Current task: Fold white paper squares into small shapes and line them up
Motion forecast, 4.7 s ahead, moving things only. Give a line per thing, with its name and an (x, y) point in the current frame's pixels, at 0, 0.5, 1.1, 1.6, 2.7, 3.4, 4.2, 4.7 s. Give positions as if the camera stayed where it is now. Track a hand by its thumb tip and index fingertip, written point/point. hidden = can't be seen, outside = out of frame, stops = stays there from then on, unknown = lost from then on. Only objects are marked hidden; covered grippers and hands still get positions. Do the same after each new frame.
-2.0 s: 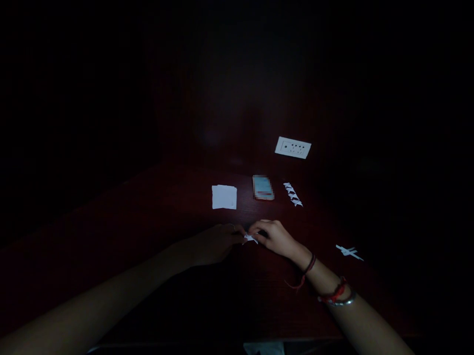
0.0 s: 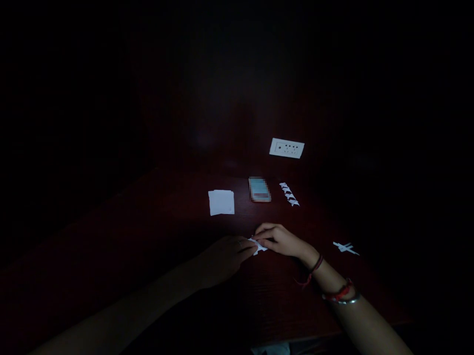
right hand: (261, 243)/(251, 241) (261, 245)/(256, 242) (262, 243)/(257, 243) (264, 245)/(258, 242) (268, 257)/(264, 256) (267, 255)/(258, 255) (267, 248)/(255, 246) (273, 251)/(261, 251)

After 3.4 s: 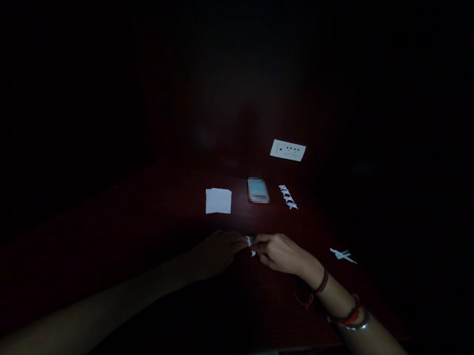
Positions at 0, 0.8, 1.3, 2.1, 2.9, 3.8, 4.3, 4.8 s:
small folded white paper star: (251, 245) (253, 248) (251, 247) (254, 242) (256, 243) (298, 214) stops
left hand: (232, 254)/(251, 245) (228, 256)/(252, 246) (231, 256)/(252, 247) (220, 233)/(233, 219) (222, 236)/(236, 229) (278, 219)/(282, 216) stops
right hand: (262, 255)/(252, 255) (262, 248)/(250, 245) (268, 250)/(255, 251) (260, 247)/(250, 224) (261, 251)/(257, 240) (304, 217)/(300, 213) stops

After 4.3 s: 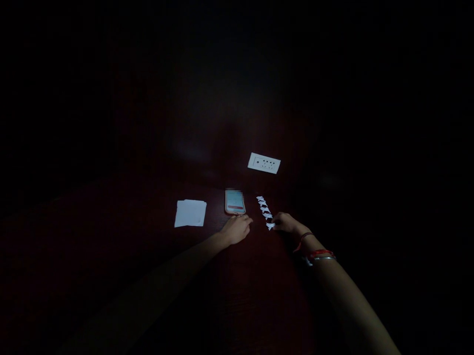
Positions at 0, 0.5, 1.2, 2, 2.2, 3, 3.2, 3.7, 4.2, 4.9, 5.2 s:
white paper sheet: (190, 213) (190, 213) (190, 213) (190, 213) (190, 213) (191, 212) (193, 212) (210, 245) (215, 245) (223, 259) (229, 261)
left hand: (250, 226)/(254, 223) (250, 226)/(253, 223) (248, 226)/(252, 224) (182, 228)/(192, 220) (169, 229)/(176, 217) (168, 228)/(175, 215) (168, 224)/(176, 207) (187, 253)/(196, 249) (191, 268)/(205, 257) (193, 270)/(209, 261) (194, 273)/(211, 265)
right hand: (275, 228)/(270, 224) (275, 228)/(270, 223) (276, 227)/(270, 223) (232, 236)/(228, 231) (202, 235)/(200, 226) (189, 221)/(185, 220) (202, 216)/(197, 216) (224, 256)/(216, 257) (230, 247)/(223, 242) (232, 237)/(228, 232) (225, 246)/(225, 232)

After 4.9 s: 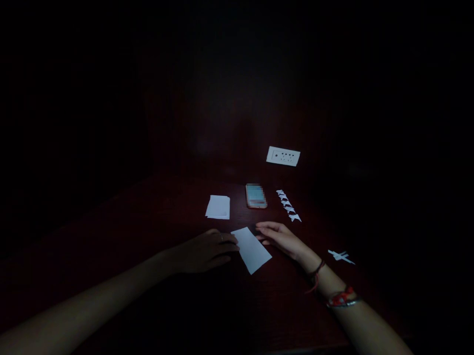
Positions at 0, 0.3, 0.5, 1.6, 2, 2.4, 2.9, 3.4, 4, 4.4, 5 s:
white paper sheet: (251, 249) (255, 251) (255, 250) (254, 256) (255, 255) (256, 259) stops
left hand: (230, 259)/(243, 252) (231, 262)/(245, 255) (231, 259)/(244, 254) (232, 260)/(245, 249) (231, 262)/(243, 251) (231, 261)/(244, 250) (230, 259)/(242, 241) stops
right hand: (261, 230)/(256, 226) (256, 239)/(253, 225) (257, 242)/(251, 225) (261, 238)/(249, 232) (258, 236)/(250, 233) (255, 249)/(244, 247) (256, 252)/(245, 252) stops

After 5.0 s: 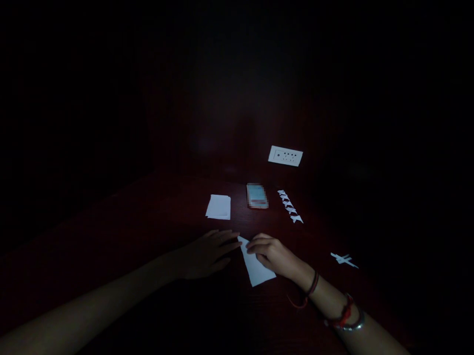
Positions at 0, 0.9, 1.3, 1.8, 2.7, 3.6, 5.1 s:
white paper sheet: (256, 263) (258, 265) (258, 266) (254, 264) (259, 266) (260, 254) (261, 251)
left hand: (228, 259)/(242, 244) (230, 260)/(245, 247) (230, 260)/(245, 246) (227, 257)/(242, 245) (228, 256)/(246, 247) (241, 238)/(244, 240) (242, 236)/(248, 236)
right hand: (257, 253)/(246, 257) (255, 247)/(244, 243) (253, 248)/(246, 241) (257, 250)/(256, 251) (252, 247)/(252, 245) (257, 236)/(255, 235) (258, 238)/(254, 238)

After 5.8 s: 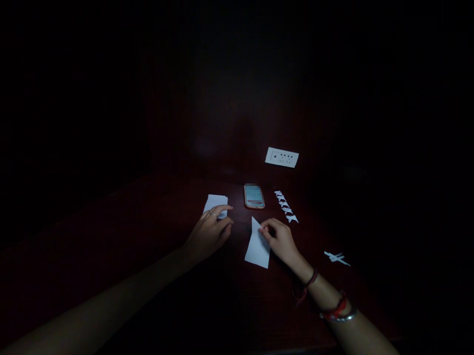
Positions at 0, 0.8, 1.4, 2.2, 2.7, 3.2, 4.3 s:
white paper sheet: (258, 246) (258, 253) (252, 257) (245, 256) stops
left hand: (230, 226)/(234, 224) (241, 251)/(250, 243) (243, 262)/(250, 251) (239, 259)/(252, 252) (235, 258)/(253, 259) (238, 254)/(250, 246) (240, 256)/(253, 248)
right hand: (262, 229)/(260, 231) (262, 236)/(258, 228) (261, 240)/(257, 232) (262, 233)/(260, 225) (261, 240)/(257, 227) (260, 245)/(255, 246) (260, 251)/(253, 257)

